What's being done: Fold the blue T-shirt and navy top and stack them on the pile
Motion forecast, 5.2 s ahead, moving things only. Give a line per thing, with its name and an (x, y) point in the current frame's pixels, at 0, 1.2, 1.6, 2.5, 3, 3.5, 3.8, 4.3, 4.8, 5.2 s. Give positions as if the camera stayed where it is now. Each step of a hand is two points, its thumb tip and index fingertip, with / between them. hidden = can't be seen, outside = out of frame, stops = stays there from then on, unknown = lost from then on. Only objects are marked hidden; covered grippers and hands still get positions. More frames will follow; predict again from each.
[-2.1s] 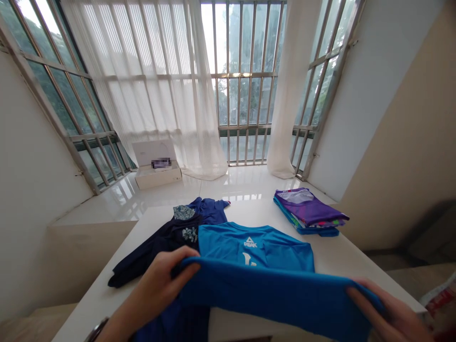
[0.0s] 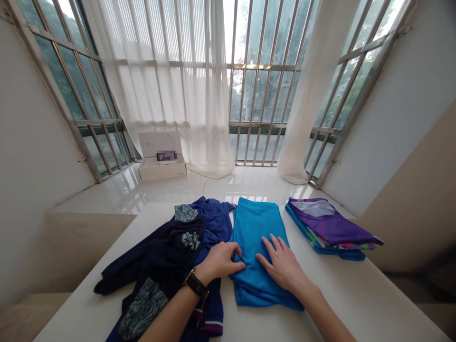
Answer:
bright blue T-shirt: (259, 247) (261, 240) stops
left hand: (244, 267)/(240, 259) (278, 290)/(277, 280) (287, 282)/(283, 278) (294, 280)/(289, 271) (287, 296)/(287, 281) (233, 277)/(238, 271) (231, 263)/(236, 262) (247, 310)/(243, 283) (239, 290)/(243, 288) (248, 291)/(251, 288)
right hand: (257, 253)/(263, 236) (297, 288)/(293, 285) (299, 283)/(295, 283) (299, 283)/(296, 284) (298, 289)/(295, 289) (249, 264)/(249, 272) (238, 267)/(242, 268) (250, 242)/(256, 254) (255, 238)/(262, 250) (256, 237)/(261, 249)

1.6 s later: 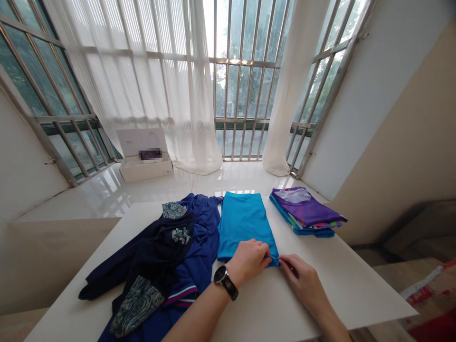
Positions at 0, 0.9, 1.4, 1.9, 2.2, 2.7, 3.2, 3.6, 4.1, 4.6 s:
left hand: (271, 262)/(267, 259) (277, 260)/(272, 252) (270, 274)/(270, 261) (222, 265)/(227, 258) (220, 252)/(225, 251) (236, 290)/(231, 268) (228, 275)/(232, 273) (237, 275)/(239, 271) (235, 253)/(234, 254) (232, 249)/(231, 251)
right hand: (280, 261)/(277, 262) (280, 261)/(278, 263) (279, 267)/(277, 267) (236, 250)/(237, 257) (227, 254)/(231, 255) (237, 231)/(243, 241) (242, 226)/(248, 237) (242, 226)/(247, 236) (241, 236)/(239, 233) (234, 244)/(232, 242)

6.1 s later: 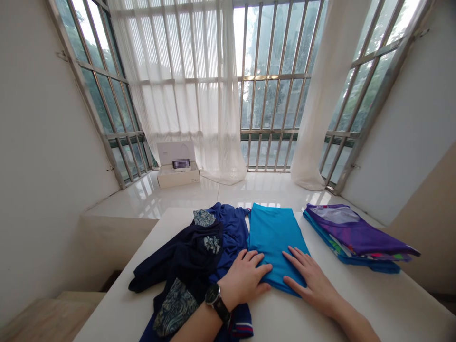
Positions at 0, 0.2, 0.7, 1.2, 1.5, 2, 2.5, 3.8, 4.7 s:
bright blue T-shirt: (278, 243) (278, 244) (279, 243) (281, 262) (277, 272) (278, 274) (309, 294) (288, 272) (286, 273)
left hand: (273, 289)/(273, 269) (274, 293)/(273, 279) (270, 275)/(271, 277) (234, 239)/(242, 247) (217, 237)/(226, 243) (231, 250)/(232, 238) (262, 228)/(273, 228) (320, 339)/(306, 312) (266, 332)/(262, 312)
right hand: (282, 277)/(280, 252) (289, 281)/(287, 256) (289, 279)/(288, 258) (265, 294)/(257, 282) (273, 284)/(268, 272) (296, 292)/(294, 265) (316, 331)/(315, 308) outside/(328, 319) outside/(270, 332)

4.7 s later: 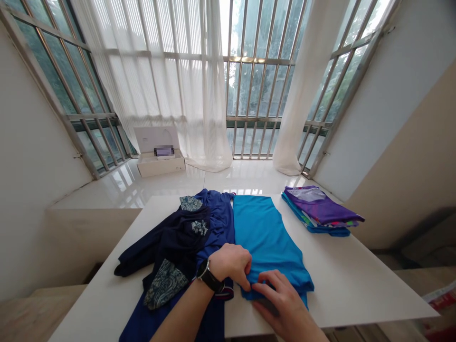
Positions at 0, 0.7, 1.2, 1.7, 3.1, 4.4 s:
left hand: (247, 291)/(244, 276) (246, 268)/(246, 269) (248, 276)/(248, 271) (247, 273)/(249, 268) (283, 297)/(274, 277) (281, 276)/(276, 263)
right hand: (259, 298)/(250, 290) (257, 274)/(253, 277) (260, 269)/(256, 259) (256, 272)/(250, 268) (307, 290)/(300, 275) (302, 267)/(296, 261)

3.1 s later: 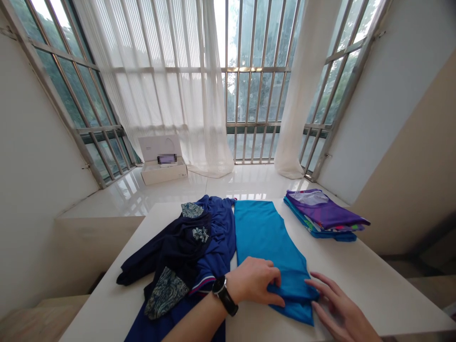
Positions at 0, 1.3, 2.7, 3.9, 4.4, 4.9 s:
bright blue T-shirt: (267, 252) (266, 248) (267, 245) (274, 271) (273, 260) (266, 239)
left hand: (287, 308)/(278, 286) (285, 285)/(279, 271) (284, 299)/(292, 295) (278, 332)/(279, 316) (260, 274)/(252, 274) (255, 251)/(247, 250)
right hand: (314, 301)/(306, 284) (308, 275)/(300, 269) (311, 293)/(301, 279) unknown

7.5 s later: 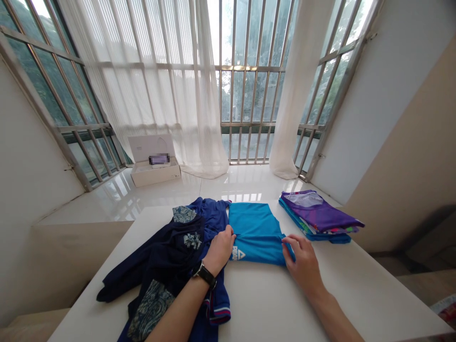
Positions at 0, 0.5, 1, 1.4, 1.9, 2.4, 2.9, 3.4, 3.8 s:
bright blue T-shirt: (256, 235) (260, 235) (267, 236) (256, 233) (262, 239) (262, 239) (260, 234) (260, 238) (258, 237)
left hand: (234, 236)/(233, 237) (238, 246)/(244, 245) (252, 255)/(251, 242) (278, 296)/(272, 262) (262, 282)/(264, 259) (256, 261)/(255, 261) (247, 231)/(247, 232) (246, 236)/(244, 235) (237, 233)/(236, 233)
right hand: (282, 246)/(280, 242) (269, 260)/(266, 243) (266, 263)/(273, 247) (278, 235)/(271, 230) (283, 229)/(275, 221) (275, 240)/(270, 230) (280, 242)/(277, 244) (280, 245)/(274, 235) (277, 231)/(284, 242)

